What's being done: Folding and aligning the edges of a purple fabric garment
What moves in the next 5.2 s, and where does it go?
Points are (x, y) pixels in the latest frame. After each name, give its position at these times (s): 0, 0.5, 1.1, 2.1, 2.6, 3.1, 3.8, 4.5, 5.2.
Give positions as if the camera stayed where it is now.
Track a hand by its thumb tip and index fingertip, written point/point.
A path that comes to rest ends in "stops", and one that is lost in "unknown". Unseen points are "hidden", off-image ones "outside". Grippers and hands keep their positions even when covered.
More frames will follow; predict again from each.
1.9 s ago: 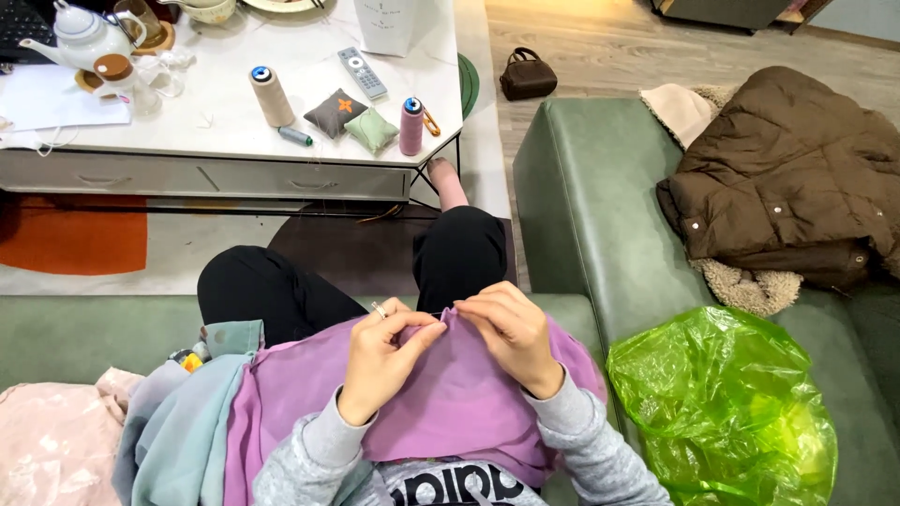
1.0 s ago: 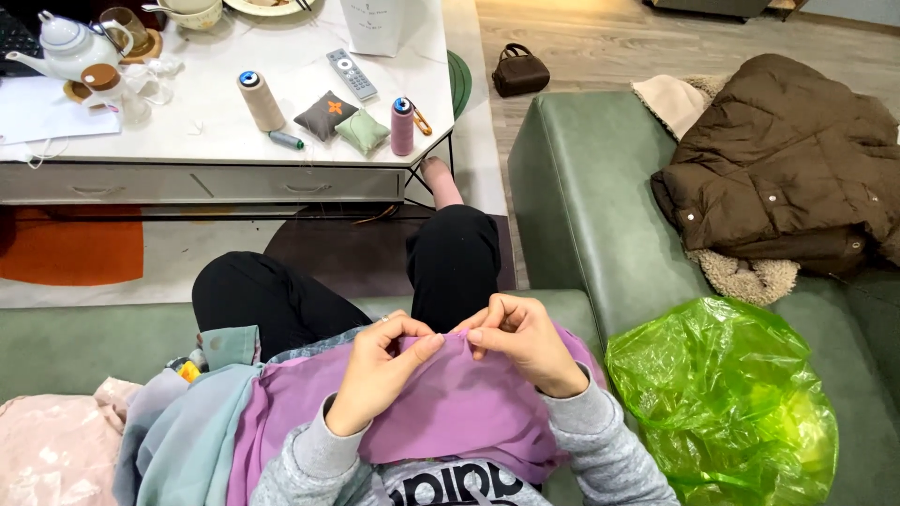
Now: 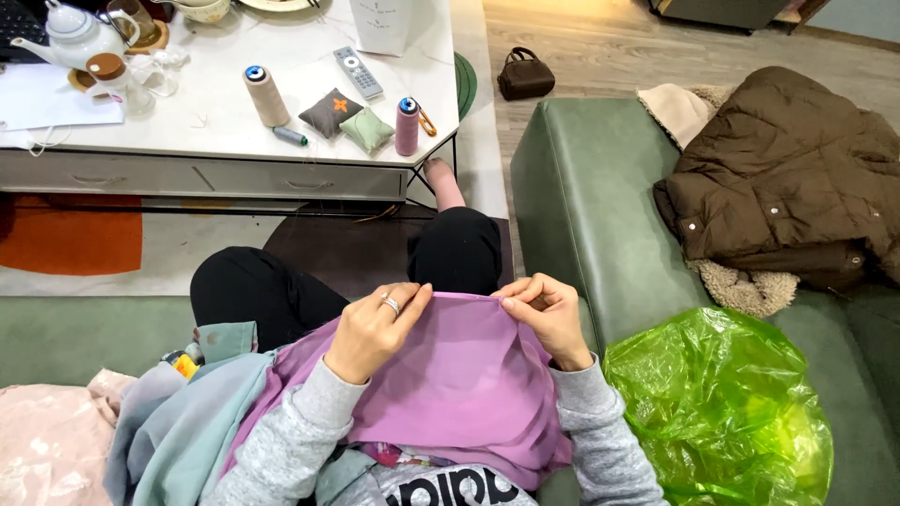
purple and light blue fabric garment: (436, 377) (439, 373) (442, 373) (443, 402) (446, 403) (446, 402) (438, 378) stops
left hand: (421, 298)/(426, 292) (429, 290)/(433, 290) (447, 282)/(432, 284) (441, 333)/(433, 342) (446, 338)/(437, 346) (421, 344)/(428, 327) (425, 299)/(430, 285) (431, 288)/(434, 286) (446, 277)/(432, 278)
right hand: (499, 303)/(517, 308) (506, 294)/(523, 299) (502, 295)/(517, 298) (483, 329)/(506, 333) (472, 334)/(498, 340) (491, 332)/(517, 338) (501, 293)/(517, 300) stops

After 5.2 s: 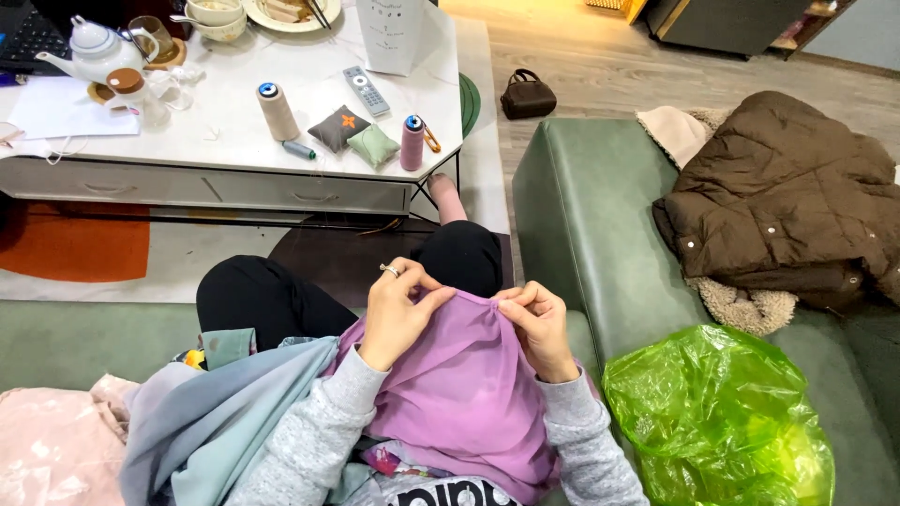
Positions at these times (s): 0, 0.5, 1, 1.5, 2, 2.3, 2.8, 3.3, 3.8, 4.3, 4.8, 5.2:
purple and light blue fabric garment: (439, 385) (446, 397) (447, 407) (447, 417) (447, 399) (449, 402) (412, 383) (437, 376) (406, 382) (434, 398) (437, 404) (426, 397)
left hand: (449, 287)/(435, 288) (456, 316)/(451, 320) (444, 337)/(438, 346) (459, 347)/(454, 349) (455, 344)/(440, 354) (451, 350)/(440, 355) (321, 388)/(309, 378) (382, 395)/(385, 368) (351, 346)/(335, 306) (423, 319)/(437, 301) (436, 319)/(445, 303) (428, 305)/(436, 291)
right hand: (499, 302)/(516, 309) (496, 307)/(506, 316) (491, 324)/(514, 333) (470, 339)/(488, 348) (477, 338)/(501, 347) (475, 342)/(500, 351) (519, 359)/(544, 365) (555, 334)/(576, 343) (491, 299)/(510, 308) (502, 295)/(519, 303) stops

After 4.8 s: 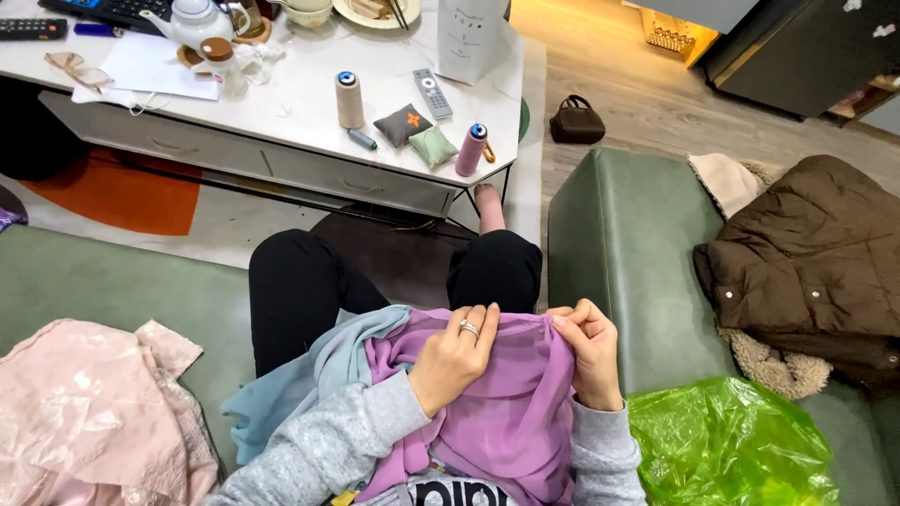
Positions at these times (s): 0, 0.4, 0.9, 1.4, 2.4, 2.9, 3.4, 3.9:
purple and light blue fabric garment: (471, 408) (462, 398) (468, 390) (468, 384) (471, 392) (480, 407) (481, 411) (482, 416)
left hand: (483, 325)/(495, 310) (480, 309)/(489, 297) (485, 302)/(487, 288) (483, 297)/(487, 296) (500, 300)/(502, 301) (497, 336)/(497, 341) (497, 335)/(488, 342) (497, 344)/(490, 347)
right hand: (556, 318)/(573, 328) (554, 316)/(570, 327) (551, 313)/(565, 323) (553, 308)/(567, 319) (552, 314)/(563, 326) (532, 327)/(548, 343) (538, 333)/(556, 347) (531, 340)/(550, 353)

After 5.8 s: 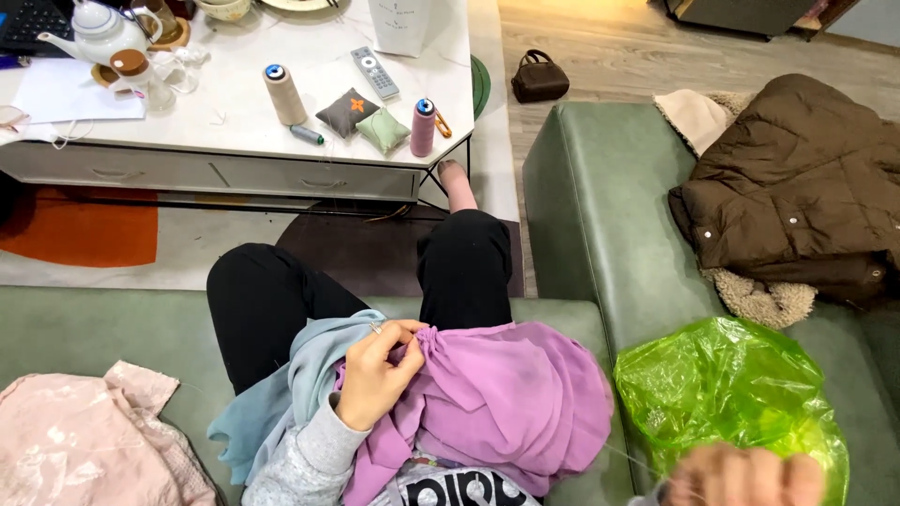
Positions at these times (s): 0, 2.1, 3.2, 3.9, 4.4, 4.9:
purple and light blue fabric garment: (450, 399) (637, 428) (439, 372) (442, 371) (436, 379) (440, 390)
left hand: (414, 345)/(410, 355) (508, 445)/(500, 436) (399, 339)/(399, 348) (405, 311)/(408, 315) (414, 309)/(430, 299) (407, 315)/(422, 291)

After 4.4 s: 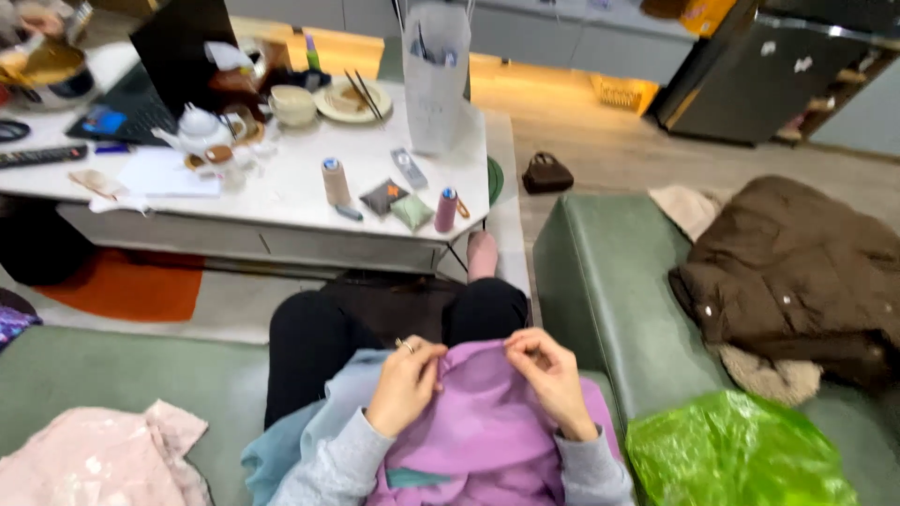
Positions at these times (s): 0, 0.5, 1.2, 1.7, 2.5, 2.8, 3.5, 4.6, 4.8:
left hand: (432, 359)/(446, 350) (425, 364)/(440, 342) (427, 343)/(441, 333) (435, 340)/(439, 330) (421, 330)/(436, 325) (431, 336)/(436, 330) (451, 334)/(452, 331) stops
right hand: (511, 352)/(514, 356) (512, 346)/(510, 339) (507, 342)/(505, 337) (480, 353)/(484, 342) (486, 349)/(503, 361) (489, 349)/(501, 365) (506, 349)/(513, 353) (482, 333)/(474, 335) (478, 332)/(470, 335)

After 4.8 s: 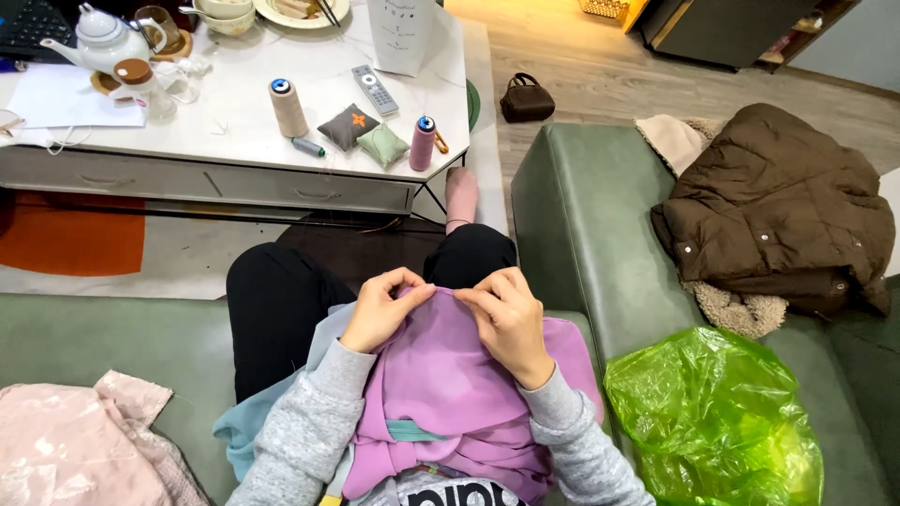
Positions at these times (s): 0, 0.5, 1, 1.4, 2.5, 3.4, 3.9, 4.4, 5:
purple and light blue fabric garment: (433, 388) (447, 389) (448, 403) (449, 407) (448, 401) (449, 392) (449, 391) (447, 394) (450, 403)
left hand: (434, 289)/(429, 291) (458, 328)/(449, 325) (469, 356)/(460, 361) (466, 355)/(447, 361) (430, 313)/(441, 301) (440, 306)/(443, 304) (450, 296)/(432, 291) (456, 298)/(434, 294) (455, 320)/(454, 324)
right hand: (467, 292)/(458, 296) (474, 309)/(475, 307) (476, 348)/(504, 359) (484, 355)/(516, 362) (504, 311)/(523, 318) (502, 305)/(519, 313) (504, 306)/(523, 314) (497, 312)/(515, 319) (492, 319)/(504, 328)

